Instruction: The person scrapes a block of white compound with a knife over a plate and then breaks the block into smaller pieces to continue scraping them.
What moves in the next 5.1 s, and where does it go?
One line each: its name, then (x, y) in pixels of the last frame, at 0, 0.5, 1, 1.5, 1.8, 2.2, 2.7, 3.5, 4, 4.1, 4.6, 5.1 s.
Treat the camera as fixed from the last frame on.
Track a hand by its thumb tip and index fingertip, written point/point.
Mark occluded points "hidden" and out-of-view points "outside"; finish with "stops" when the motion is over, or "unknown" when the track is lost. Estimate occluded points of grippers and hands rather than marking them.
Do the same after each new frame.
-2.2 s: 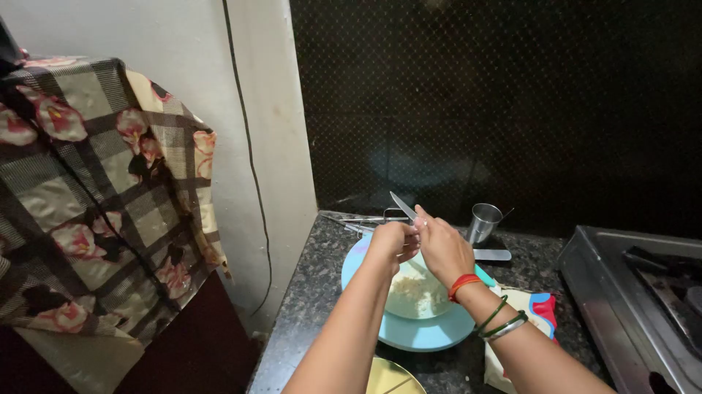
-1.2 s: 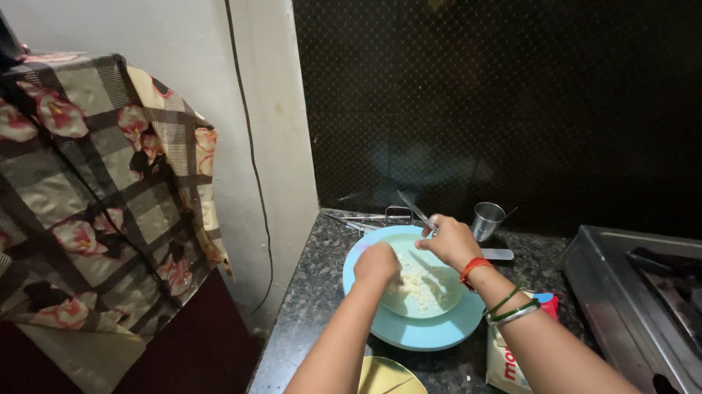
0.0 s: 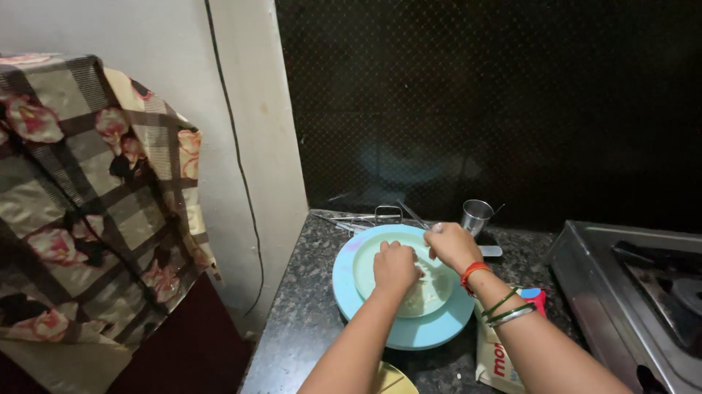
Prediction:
knife with teal handle: (432, 230) (433, 240) (423, 229) (422, 221) (421, 222) (419, 229) (419, 238) (412, 231) (417, 233) (418, 233) (417, 258) (415, 267)
left hand: (419, 275)/(412, 261) (417, 250)/(412, 249) (409, 231)/(405, 228) (401, 220)/(402, 223) (397, 221)/(401, 222) (396, 237)/(384, 231) (394, 269)/(382, 255) (399, 237)/(405, 238) (401, 237)/(404, 235) (401, 248)/(397, 249) (381, 281)/(377, 271) (372, 263)/(371, 263)
right hand: (428, 237)/(428, 245) (420, 241)/(421, 241) (419, 220)/(417, 218) (411, 212)/(408, 206) (409, 214)/(405, 207) (402, 230)/(408, 218) (410, 247)/(412, 238) (406, 227)/(403, 220) (408, 228)/(402, 218) (406, 235)/(405, 222) (405, 276)/(410, 250) (412, 285)/(414, 263)

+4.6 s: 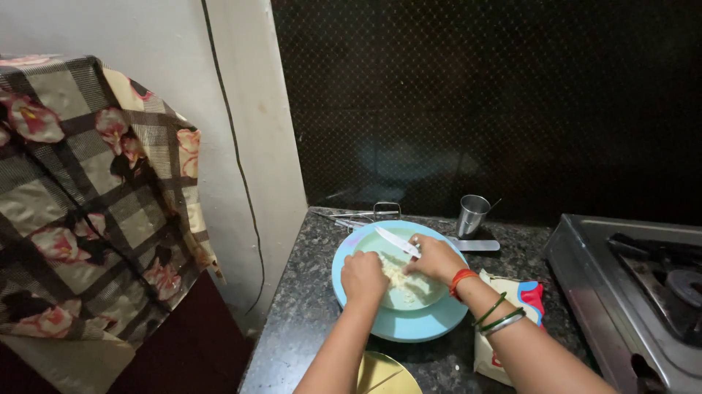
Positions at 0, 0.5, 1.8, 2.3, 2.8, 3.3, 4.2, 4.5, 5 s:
knife with teal handle: (418, 254) (415, 263) (413, 262) (419, 242) (421, 240) (416, 248) (416, 243) stops
left hand: (382, 277)/(377, 267) (372, 260)/(371, 260) (383, 257)/(378, 257) (395, 252)/(400, 252) (399, 255)/(403, 246) (396, 246)/(398, 247) (395, 241)/(399, 241) (402, 242)/(405, 240) (395, 237)/(402, 238)
right hand: (406, 272)/(410, 246) (413, 281)/(414, 259) (407, 275)/(407, 267) (401, 248)/(401, 250) (404, 245)/(407, 239) (402, 242)/(400, 227) (401, 241)/(403, 220) (404, 238)/(403, 221) (406, 237)/(404, 223)

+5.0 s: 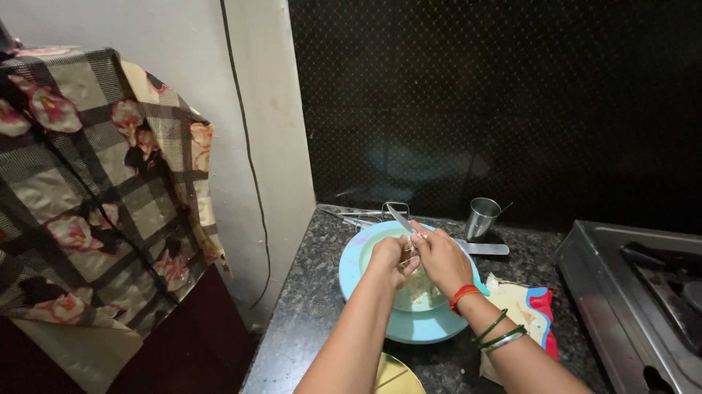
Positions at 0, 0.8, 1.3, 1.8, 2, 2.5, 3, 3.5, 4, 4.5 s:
knife with teal handle: (424, 242) (438, 246) (434, 246) stops
small piece of white compound: (408, 247) (408, 257) (409, 253) (409, 254) (409, 255) (410, 264) (409, 257) stops
left hand: (403, 237)/(410, 239) (427, 241)/(425, 248) (418, 240)/(419, 245) (419, 240)/(422, 244) (419, 241)/(420, 246) (425, 249)/(420, 256) (426, 247)/(422, 248) (418, 247)/(419, 251) stops
right hand: (416, 238)/(414, 223) (422, 250)/(426, 245) (421, 247)/(424, 234) (421, 247)/(420, 237) (423, 248)/(421, 238) (420, 259)/(420, 241) (421, 254)/(421, 239) (419, 254)/(419, 240) stops

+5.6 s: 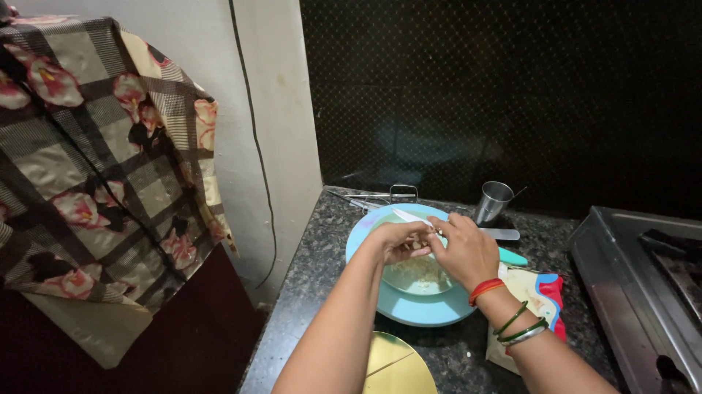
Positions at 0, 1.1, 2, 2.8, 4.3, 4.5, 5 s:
small piece of white compound: (417, 241) (415, 246) (419, 238) (421, 240) (429, 232) stops
left hand: (429, 228)/(428, 232) (428, 235)/(426, 241) (416, 223)/(420, 220) (422, 225)/(426, 226) (427, 228)/(431, 229) (421, 227)/(424, 224) (430, 230)/(434, 228)
right hand: (431, 236)/(430, 219) (428, 245)/(430, 237) (423, 231)/(430, 218) (429, 229)/(433, 207) (436, 225)/(432, 215) stops

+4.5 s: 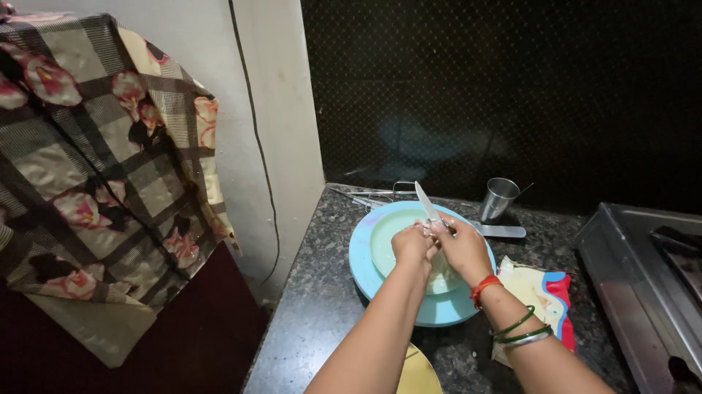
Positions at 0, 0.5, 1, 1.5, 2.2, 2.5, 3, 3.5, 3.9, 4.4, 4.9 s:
knife with teal handle: (444, 230) (446, 233) (449, 228) (450, 228) (443, 233) (443, 236) (441, 236) (449, 236) (447, 229) (455, 232) (476, 228)
left hand: (422, 224)/(425, 222) (431, 227)/(435, 225) (427, 230)/(429, 224) (427, 226)/(430, 223) (430, 227)/(434, 223) (427, 230)/(431, 230) (411, 222)/(428, 224) (425, 227)/(418, 234) (419, 232)/(420, 227) (416, 236)/(421, 221) (427, 228)/(424, 235)
right hand: (436, 225)/(436, 213) (435, 231)/(434, 210) (435, 228)/(440, 207) (437, 227)/(440, 204) (435, 225)/(433, 215) (432, 234)/(431, 214) (434, 230)/(430, 222) (438, 247)/(449, 228) (439, 225)/(444, 236) (444, 228)/(455, 243) (462, 238)/(470, 236)

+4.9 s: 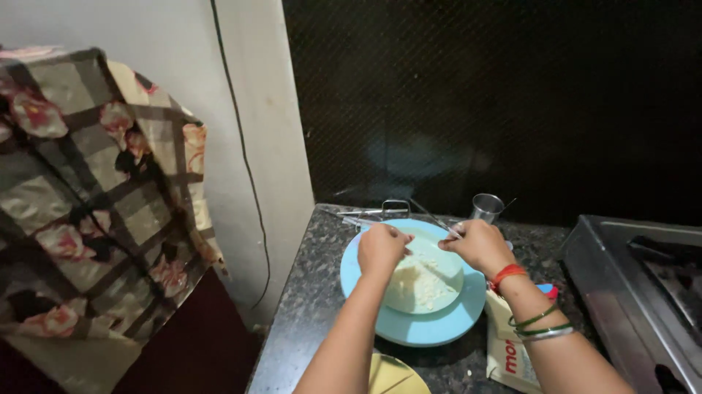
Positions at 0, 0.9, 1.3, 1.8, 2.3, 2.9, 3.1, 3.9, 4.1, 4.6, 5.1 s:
knife with teal handle: (455, 235) (423, 241) (439, 224) (460, 237) (488, 266) (515, 306) (522, 307) (473, 254) (445, 239) (407, 230) (407, 228)
large block of white compound: (497, 301) (497, 301) hidden hidden hidden (497, 300) (497, 302) (424, 243) (399, 242) (387, 239) (387, 235)
left hand: (409, 237)/(406, 245) (383, 235)/(379, 226) (406, 227)/(405, 219) (419, 239)/(425, 235) (429, 261)/(425, 237) (471, 275)/(464, 254) (467, 277)/(464, 259) (415, 230)/(424, 229) (395, 230)/(406, 227) (382, 226)/(397, 226) (384, 223)/(397, 221)
right hand: (443, 246)/(451, 244) (419, 251)/(417, 246) (431, 237)/(432, 233) (457, 247)/(449, 243) (477, 287)/(486, 271) (486, 318)/(509, 317) (486, 310)/(491, 307) (461, 231)/(451, 243) (441, 234)/(433, 226) (381, 236)/(401, 196) (381, 232)/(397, 198)

